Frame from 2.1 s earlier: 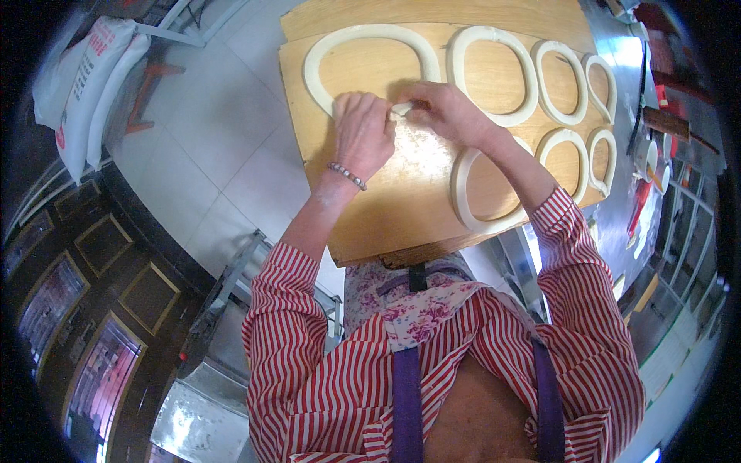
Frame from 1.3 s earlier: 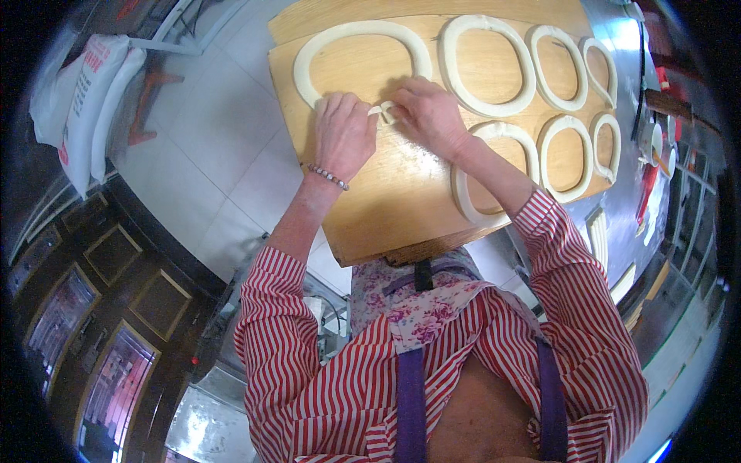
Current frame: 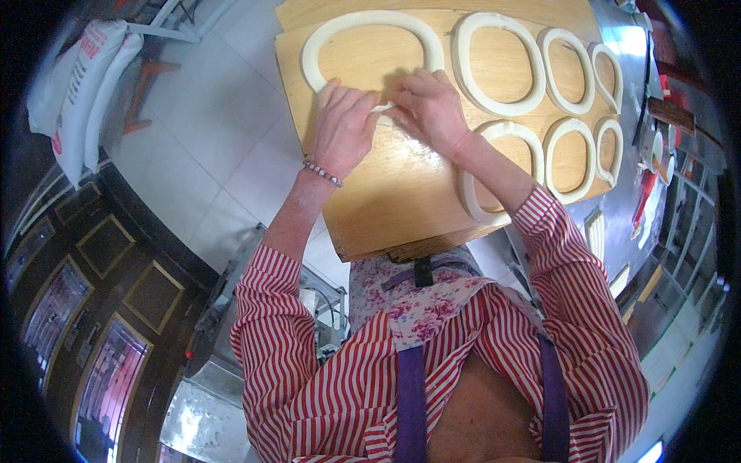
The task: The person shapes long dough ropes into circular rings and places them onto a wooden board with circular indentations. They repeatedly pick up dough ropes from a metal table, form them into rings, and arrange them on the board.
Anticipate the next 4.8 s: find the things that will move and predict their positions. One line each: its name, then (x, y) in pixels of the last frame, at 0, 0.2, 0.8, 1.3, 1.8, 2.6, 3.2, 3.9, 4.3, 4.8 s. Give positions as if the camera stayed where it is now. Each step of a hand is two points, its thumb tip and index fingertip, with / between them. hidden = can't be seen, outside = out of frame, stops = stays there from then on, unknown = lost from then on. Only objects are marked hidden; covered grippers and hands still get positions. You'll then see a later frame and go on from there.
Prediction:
left hand: (375, 113)/(379, 95) (375, 111)/(379, 95) (383, 120)/(381, 105) (393, 110)/(392, 101) (389, 111)/(386, 100) (371, 106)/(381, 77) (380, 94)/(387, 69) (383, 92)/(394, 70) (394, 99)/(397, 71) (395, 148)/(396, 109)
right hand: (393, 115)/(392, 100) (389, 115)/(385, 99) (413, 113)/(406, 86) (413, 107)/(407, 100) (402, 114)/(400, 100) (395, 117)/(392, 107) (404, 126)/(398, 113) (405, 129)/(397, 110) (423, 121)/(412, 102) (432, 50)/(433, 31)

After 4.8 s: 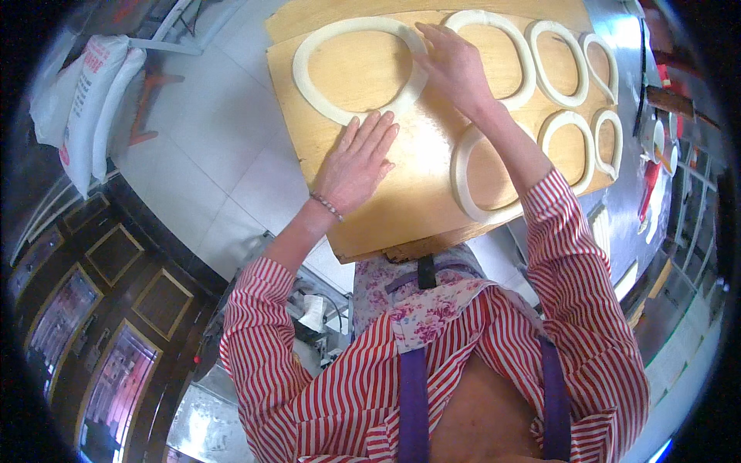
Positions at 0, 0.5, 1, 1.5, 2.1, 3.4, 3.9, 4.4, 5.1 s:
pale dough rope ring: (358, 24) (355, 27) (366, 159) (373, 154) (377, 134) (360, 117) (363, 120) (364, 123) (366, 126)
left hand: (388, 154)/(386, 115) (312, 62)/(299, 51) (301, 109)/(299, 96) (361, 60)/(351, 40) (329, 45)/(315, 25) (328, 20)/(328, 13) (338, 24)/(337, 7) (337, 23)/outside (355, 20)/(350, 2)
right hand: (418, 54)/(419, 35) (400, 32)/(409, 22) (447, 87)/(434, 64) (388, 57)/(385, 37) (413, 34)/(412, 13) (345, 20)/(344, 8) (366, 19)/(361, 6) (398, 26)/(392, 4) (398, 29)/outside

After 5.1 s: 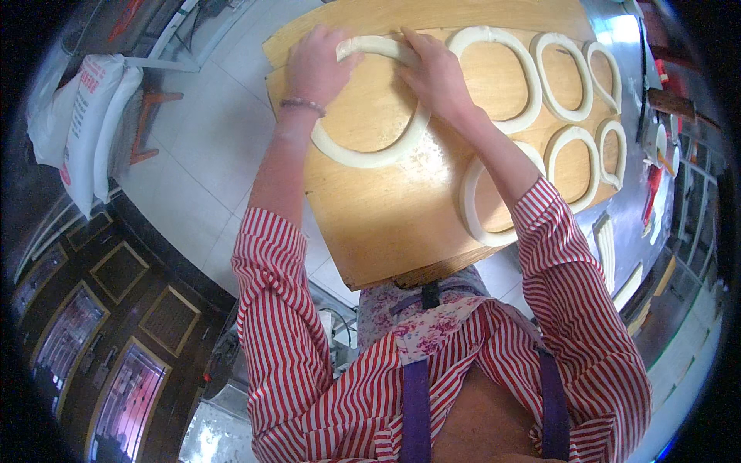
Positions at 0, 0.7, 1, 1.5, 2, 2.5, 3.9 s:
pale dough rope ring: hidden hidden hidden (651, 300) (643, 311) (643, 319) (637, 317)
left hand: (355, 56)/(349, 35) (325, 87)/(314, 53) (388, 144)/(389, 120) (617, 278)/(626, 262) (632, 302)/(641, 293) (633, 308)/(642, 301) (627, 302)/(631, 296)
right hand: (402, 67)/(403, 30) (413, 148)/(411, 131) (437, 121)/(434, 97) (622, 286)/(627, 275) (631, 308)/(637, 304) (632, 317)/(636, 313) (624, 321)/(629, 317)

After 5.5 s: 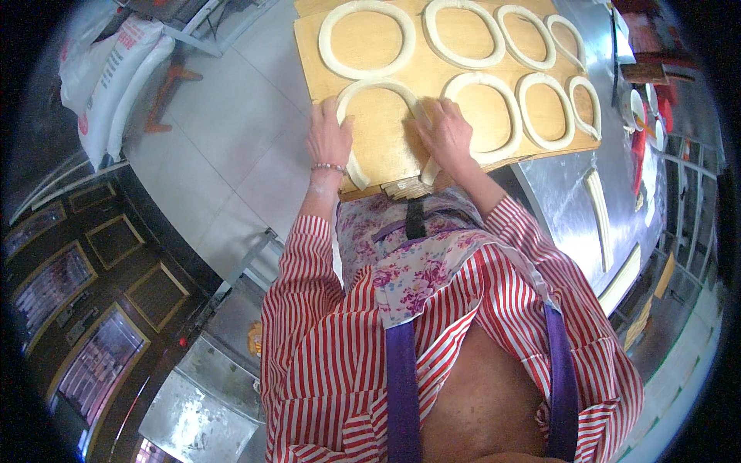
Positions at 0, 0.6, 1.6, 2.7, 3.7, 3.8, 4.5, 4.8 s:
pale dough rope ring: (377, 82) (376, 85) (386, 100) (379, 99) stops
left hand: (351, 117)/(334, 99) (342, 113)/(337, 100) (385, 186)/(390, 173) (383, 184)/(389, 176) (389, 175)/(388, 159) (393, 176)/(388, 162) (381, 175)/(380, 163) (388, 167)/(384, 163)
right hand: (417, 118)/(424, 99) (417, 100)/(412, 86) (410, 181)/(400, 162) (415, 176)/(400, 158) (408, 174)/(400, 159) (407, 173)/(402, 158) (401, 175)/(391, 161) (402, 172)/(396, 161)

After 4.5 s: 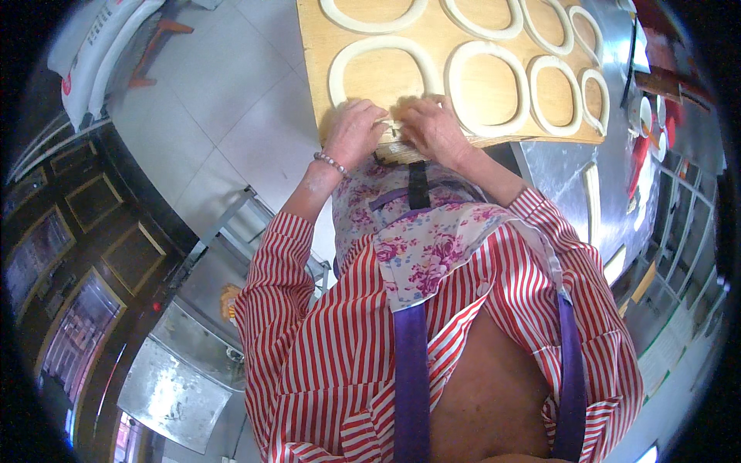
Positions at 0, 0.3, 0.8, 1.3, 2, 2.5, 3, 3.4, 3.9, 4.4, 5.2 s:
pale dough rope ring: (382, 42) (388, 39) (399, 38) (398, 37) (394, 38) (392, 38) (394, 37) (393, 37) (394, 39) (396, 39) (401, 38)
left hand: (383, 128)/(383, 114) (392, 119)/(388, 114) (400, 115)/(396, 112) (401, 116)/(398, 111) (388, 119)/(393, 104) (387, 133)/(389, 119) (396, 120)/(393, 114) (397, 120)/(395, 113) (392, 123)/(394, 116) (389, 121)/(396, 108) (393, 120)/(399, 100)
right hand: (407, 130)/(397, 113) (408, 126)/(403, 114) (414, 112)/(410, 106) (415, 117)/(406, 105) (400, 125)/(397, 111) (418, 139)/(412, 121) (413, 120)/(410, 111) (412, 121)/(405, 111) (406, 128)/(409, 115) (403, 126)/(403, 116) (409, 125)/(408, 113)

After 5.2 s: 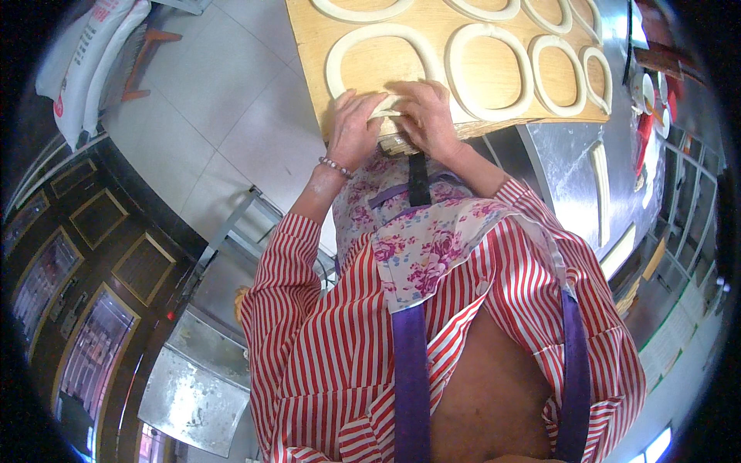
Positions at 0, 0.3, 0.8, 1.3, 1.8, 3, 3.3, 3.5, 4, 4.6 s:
pale dough rope ring: (380, 30) (379, 27) (378, 25) (375, 30) (371, 35) (375, 30) (373, 29) (371, 31) (388, 106) (375, 129)
left hand: (380, 116)/(384, 96) (374, 115)/(386, 92) (385, 97)/(387, 81) (385, 100)/(389, 90) (374, 103)/(383, 90) (391, 148)/(401, 126) (346, 88)/(325, 66) (338, 77)/(322, 64) (315, 109)/(326, 101) (355, 50)/(353, 35)
right hand: (397, 121)/(396, 109) (393, 122)/(392, 109) (398, 122)/(398, 110) (410, 116)/(407, 104) (395, 132)/(392, 122) (433, 73)/(433, 53) (406, 53)/(421, 41) (405, 52)/(419, 43) (459, 85)/(440, 53) (375, 46)/(370, 28)

